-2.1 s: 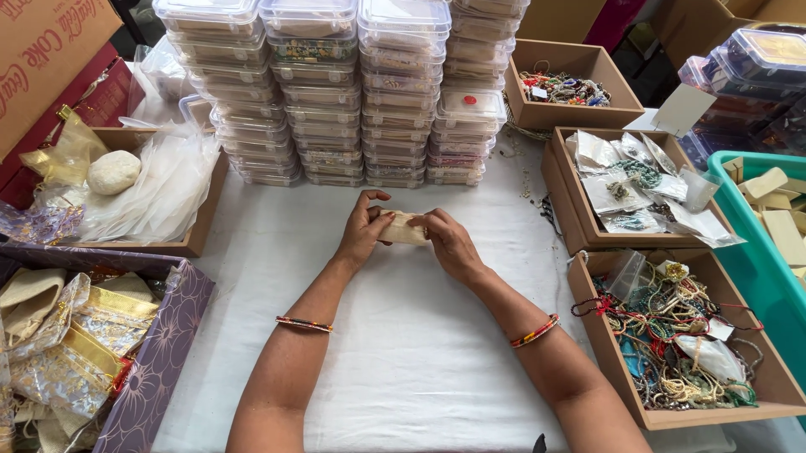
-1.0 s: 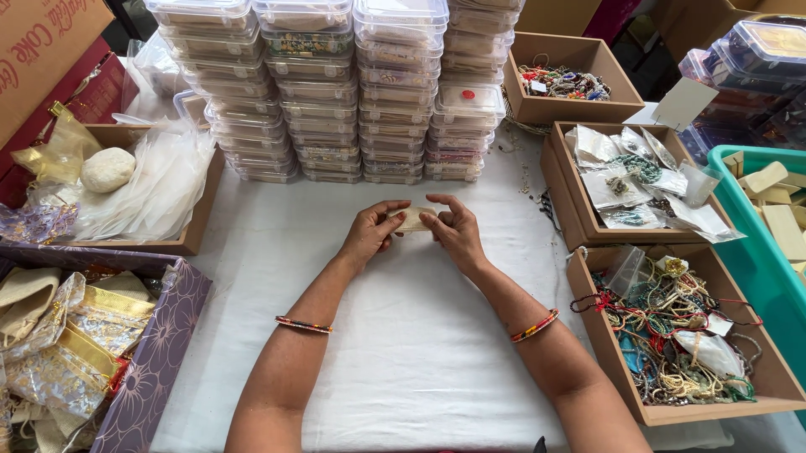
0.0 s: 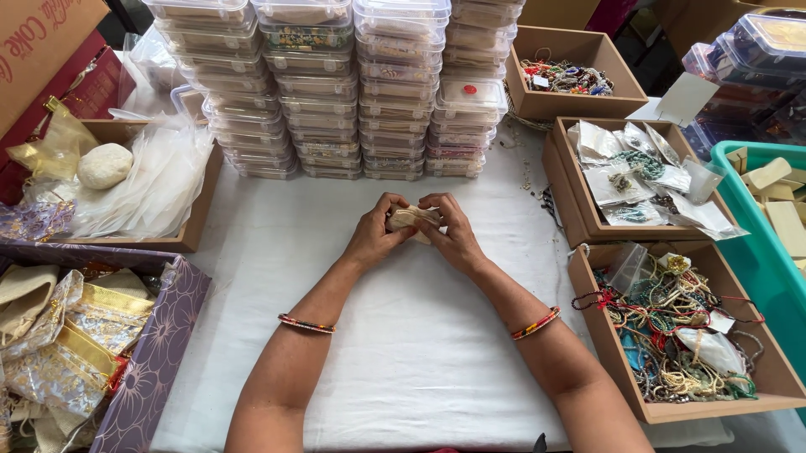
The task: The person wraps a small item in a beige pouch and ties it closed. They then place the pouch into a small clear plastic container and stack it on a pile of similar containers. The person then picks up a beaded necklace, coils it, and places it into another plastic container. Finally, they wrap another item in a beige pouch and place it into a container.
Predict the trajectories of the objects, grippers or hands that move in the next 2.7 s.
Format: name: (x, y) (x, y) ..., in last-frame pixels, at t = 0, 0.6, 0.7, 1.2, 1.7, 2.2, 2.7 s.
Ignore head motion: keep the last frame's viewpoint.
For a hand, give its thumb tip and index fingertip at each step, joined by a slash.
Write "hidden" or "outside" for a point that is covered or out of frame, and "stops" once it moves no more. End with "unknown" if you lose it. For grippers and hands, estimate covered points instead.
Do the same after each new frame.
left hand: (418, 230)/(406, 205) (420, 235)/(411, 216) (419, 234)/(410, 214) (416, 226)/(409, 217) (410, 215)/(400, 210) (414, 223)/(405, 212) (406, 211)/(399, 206)
right hand: (419, 220)/(422, 207) (426, 214)/(425, 211) (431, 212)/(424, 215) (434, 204)/(413, 219) (425, 213)/(421, 205) (411, 230)/(420, 222) (422, 217)/(423, 206)

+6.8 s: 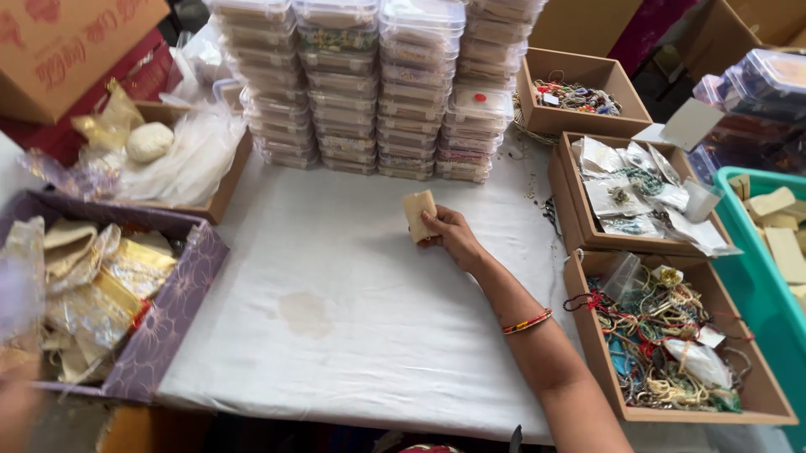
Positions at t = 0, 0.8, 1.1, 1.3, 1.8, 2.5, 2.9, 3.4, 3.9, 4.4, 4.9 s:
small beige cloth pouch: (419, 215) (454, 180) (399, 212) (399, 216) (402, 217) (406, 220) (418, 220) (418, 215) (420, 219) (416, 209) (410, 207)
small clear plastic container: (13, 299) (404, 220) (403, 217) (405, 217) (404, 216) (406, 222) (418, 220) (419, 217) (420, 219) (418, 209) (413, 207)
left hand: (115, 309)/(143, 280) (411, 249)/(402, 194) (405, 240)/(392, 182) (405, 244)/(397, 191) (412, 241)/(383, 182) (399, 244)/(391, 224) (406, 242)/(410, 206) (412, 244)/(411, 203) (413, 238)/(411, 201) (412, 223)/(404, 198) (411, 222)/(403, 197)
right hand: (424, 214)/(415, 218) (461, 191)/(464, 178) (417, 217)/(415, 205) (415, 228)/(413, 220) (438, 205)/(453, 171) (421, 219)/(421, 216) (426, 239)/(425, 207) (426, 244)/(425, 201) (424, 247)/(423, 200) (426, 226)/(431, 196) (425, 219)/(426, 193)

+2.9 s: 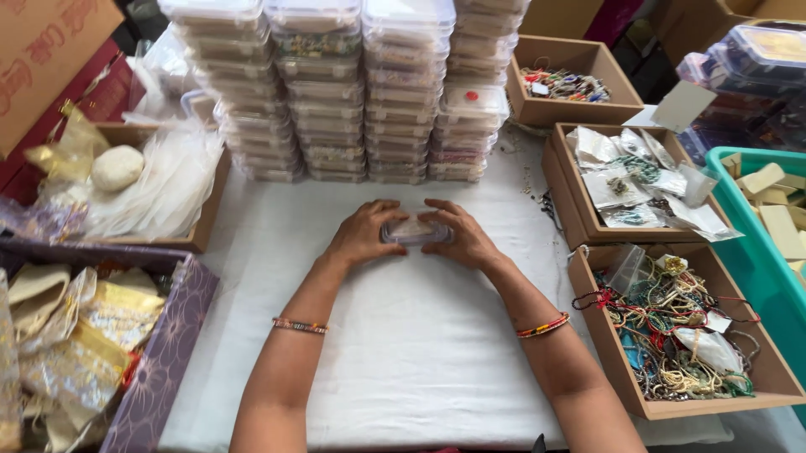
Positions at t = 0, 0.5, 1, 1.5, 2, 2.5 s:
left hand: (403, 255)/(404, 217) (410, 256)/(405, 213) (410, 250)/(404, 211) (409, 236)/(398, 209) (408, 235)/(397, 209) (412, 237)/(395, 193)
right hand: (425, 250)/(420, 217) (425, 256)/(420, 211) (423, 259)/(418, 210) (424, 237)/(426, 206) (423, 231)/(423, 205) (429, 227)/(425, 210)

